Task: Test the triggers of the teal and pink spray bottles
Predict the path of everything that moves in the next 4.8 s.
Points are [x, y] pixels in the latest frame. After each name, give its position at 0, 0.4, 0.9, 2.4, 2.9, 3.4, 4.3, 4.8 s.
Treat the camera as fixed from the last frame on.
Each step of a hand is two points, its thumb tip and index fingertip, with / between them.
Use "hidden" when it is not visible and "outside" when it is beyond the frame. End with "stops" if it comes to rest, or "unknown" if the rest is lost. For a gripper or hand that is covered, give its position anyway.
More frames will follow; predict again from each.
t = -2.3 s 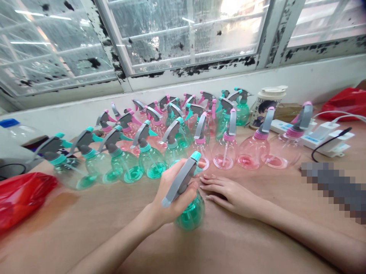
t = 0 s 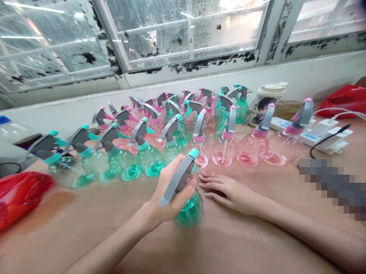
teal spray bottle with grey head: [185, 194] [186, 193] [186, 194] [186, 195] [187, 194] [182, 200] outside [38, 181]
left hand: [196, 179]/[198, 175] [196, 178]/[203, 165] [196, 178]/[200, 168] [197, 178]/[196, 182] [199, 183]/[202, 163] [195, 206]/[189, 185] outside [41, 171]/[39, 166]
right hand: [209, 196]/[198, 187] [209, 196]/[198, 187] [209, 197]/[198, 187] [209, 196]/[198, 187] [209, 195]/[199, 188] [209, 196]/[199, 191] [164, 238]/[155, 232] [163, 237]/[149, 232]

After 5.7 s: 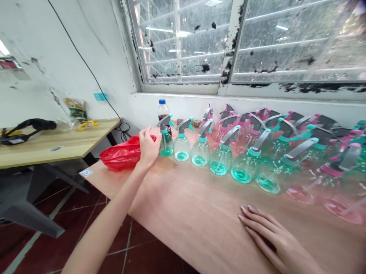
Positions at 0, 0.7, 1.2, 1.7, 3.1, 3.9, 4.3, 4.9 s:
teal spray bottle with grey head: [182, 141] [178, 147] [248, 202] outside outside [343, 209] [326, 201] [331, 202]
left hand: [160, 134]/[154, 127] [183, 147]/[172, 144] [263, 208]/[240, 191] outside outside [351, 204]/outside [341, 196]/[353, 187] [349, 199]/[362, 190]
right hand: [253, 233]/[239, 220] [250, 230]/[237, 218] [271, 254]/[265, 204] outside/[334, 235] [326, 231]/[305, 217] [320, 238]/[303, 214] [321, 240]/[303, 215] [327, 242]/[307, 215]

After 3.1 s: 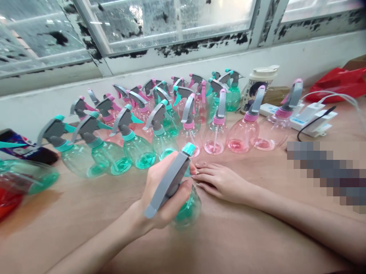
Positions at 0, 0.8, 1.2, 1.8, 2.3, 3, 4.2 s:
teal spray bottle with grey head: [180, 193] [166, 182] [161, 179] stops
left hand: [189, 180]/[194, 176] [177, 170]/[187, 149] [170, 167]/[179, 152] [172, 168]/[180, 153] [171, 169]/[181, 151] [171, 165]/[179, 151] [170, 171]/[176, 166]
right hand: [200, 184]/[191, 179] [197, 193]/[191, 177] [198, 195]/[191, 178] [200, 195]/[191, 178] stops

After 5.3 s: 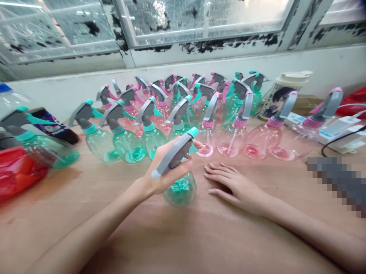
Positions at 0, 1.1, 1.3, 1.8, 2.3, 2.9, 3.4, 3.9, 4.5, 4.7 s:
teal spray bottle with grey head: [178, 171] [178, 174] [177, 176] [81, 199] [50, 169] [65, 154] [69, 149] [70, 149] [65, 143] [65, 143]
teal spray bottle with grey head: [97, 135] [97, 135] [97, 135] [97, 135] [97, 135] [97, 135] [97, 144] [98, 148] [87, 194] [101, 208]
left hand: [192, 162]/[204, 150] [200, 171]/[200, 143] [193, 191]/[188, 159] [93, 211]/[93, 183] [60, 174]/[50, 164] [72, 160]/[51, 146] [78, 160]/[60, 149] [77, 162]/[59, 149] [53, 199]/[66, 182] [85, 224]/[93, 188]
right hand: [211, 192]/[203, 177] [211, 192]/[203, 177] [212, 193]/[203, 178] [209, 194]/[202, 183] [114, 215]/[111, 203] [88, 183]/[84, 175] [85, 151]/[87, 145] [87, 151]/[88, 143] [65, 210]/[79, 195] [77, 226]/[100, 205]

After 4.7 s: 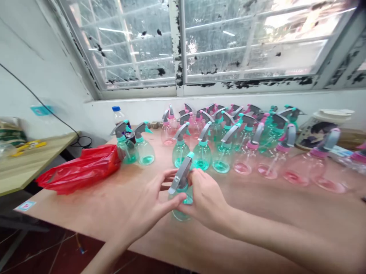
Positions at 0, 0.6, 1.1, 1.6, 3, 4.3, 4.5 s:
teal spray bottle with grey head: [182, 190] [225, 191] [230, 186] [230, 187] [235, 190] stops
left hand: [184, 195]/[181, 175] [238, 178]/[229, 177] [244, 181]/[248, 167] [247, 180]/[249, 165] [249, 184]/[259, 169] [248, 185]/[258, 165] [250, 186]/[259, 164]
right hand: [172, 198]/[184, 187] [249, 216]/[241, 192] [252, 217]/[240, 186] [252, 216]/[241, 186] [252, 212]/[241, 187] unknown

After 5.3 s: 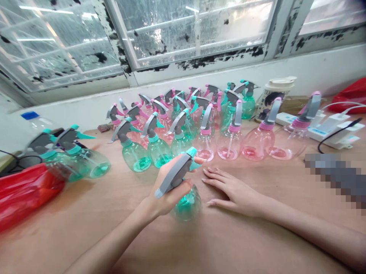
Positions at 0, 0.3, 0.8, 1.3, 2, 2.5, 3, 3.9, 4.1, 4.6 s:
teal spray bottle with grey head: [183, 188] [190, 181] [191, 179] [190, 179] [190, 181] [189, 182] [189, 182] [188, 186] [174, 197] [101, 176]
left hand: [194, 179]/[203, 157] [204, 172]/[214, 156] [203, 172]/[212, 160] [201, 174]/[211, 156] [202, 175]/[212, 167] [205, 177]/[211, 161] [204, 186]/[197, 165] [202, 203]/[187, 179] [188, 215]/[177, 188] [111, 181]/[98, 170]

